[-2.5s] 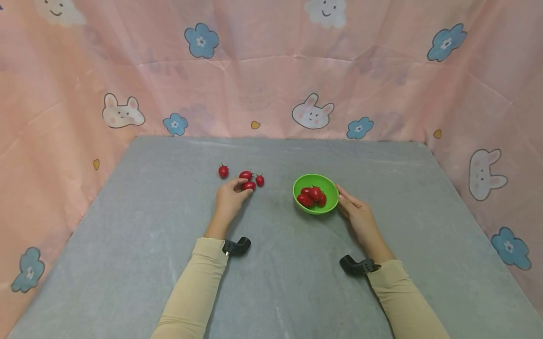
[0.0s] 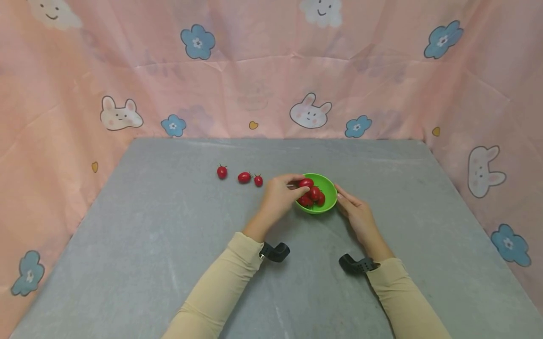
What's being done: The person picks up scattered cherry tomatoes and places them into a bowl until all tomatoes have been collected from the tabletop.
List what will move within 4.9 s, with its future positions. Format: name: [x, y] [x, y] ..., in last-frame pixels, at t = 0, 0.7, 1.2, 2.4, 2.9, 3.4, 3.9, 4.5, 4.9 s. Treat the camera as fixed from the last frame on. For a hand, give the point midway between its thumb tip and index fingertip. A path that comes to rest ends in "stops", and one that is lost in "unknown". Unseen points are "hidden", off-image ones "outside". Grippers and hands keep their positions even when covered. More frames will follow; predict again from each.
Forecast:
red cherry tomato: [306, 184] [314, 191] [316, 196] [317, 199] [319, 202] stops
left hand: [315, 184] [323, 191] [324, 195] [328, 199] [328, 198] [312, 185] [285, 174] [245, 164] [234, 162]

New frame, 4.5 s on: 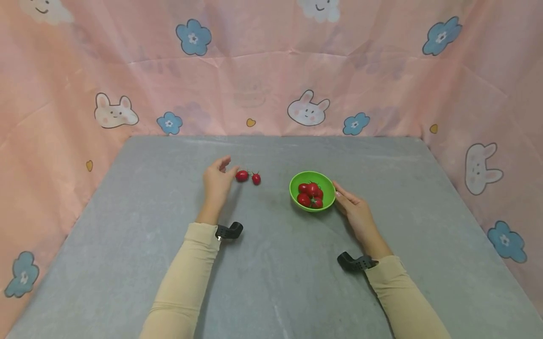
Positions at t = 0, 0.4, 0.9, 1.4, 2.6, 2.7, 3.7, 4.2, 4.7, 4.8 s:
red cherry tomato: [219, 170] [219, 170] [219, 170] [219, 169] [220, 168] [225, 168] [272, 165] [286, 166] [297, 168] [299, 169]
left hand: [243, 162] [231, 160] [229, 164] [230, 165] [233, 166] [238, 165] [284, 164] [298, 164] [308, 167] [310, 168]

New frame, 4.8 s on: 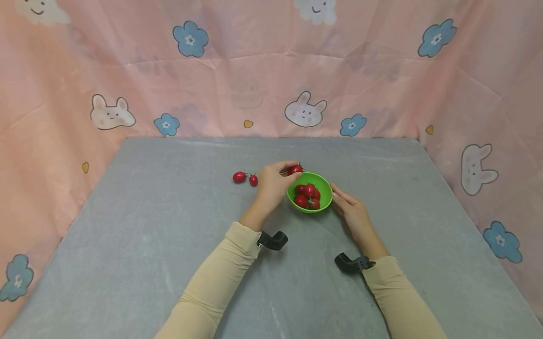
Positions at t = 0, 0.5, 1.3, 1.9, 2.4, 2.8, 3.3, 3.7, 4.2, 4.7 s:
red cherry tomato: [296, 169] [300, 180] [299, 189] [295, 191] stops
left hand: [307, 169] [313, 179] [312, 186] [289, 168] [271, 163] [256, 161] [246, 163] [247, 168] [250, 172] [250, 175]

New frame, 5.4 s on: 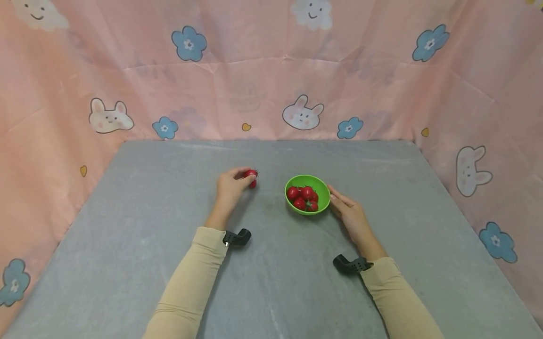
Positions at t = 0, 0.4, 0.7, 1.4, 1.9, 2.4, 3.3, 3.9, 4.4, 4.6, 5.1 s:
oval red cherry tomato: [251, 174] [264, 174] [276, 176] [297, 178] [300, 180] stops
left hand: [262, 173] [276, 175] [288, 174] [307, 177] [311, 178] [312, 180] [297, 173] [276, 172] [266, 174] [265, 175] [264, 178]

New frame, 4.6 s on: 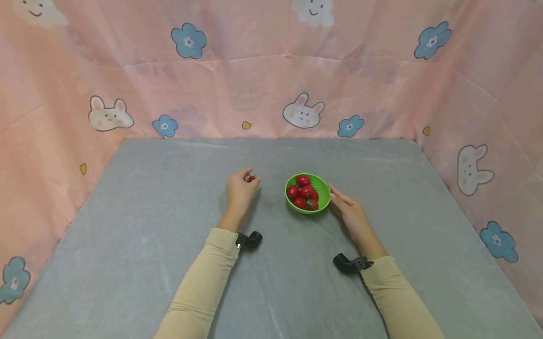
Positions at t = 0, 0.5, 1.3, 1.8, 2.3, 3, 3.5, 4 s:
small red cherry tomato: [251, 179] [251, 179] [248, 179] [257, 177] [285, 174] [308, 182] [317, 189] [318, 194]
left hand: [265, 173] [264, 176] [260, 178] [269, 175] [294, 172] [319, 180] [329, 187] [329, 192]

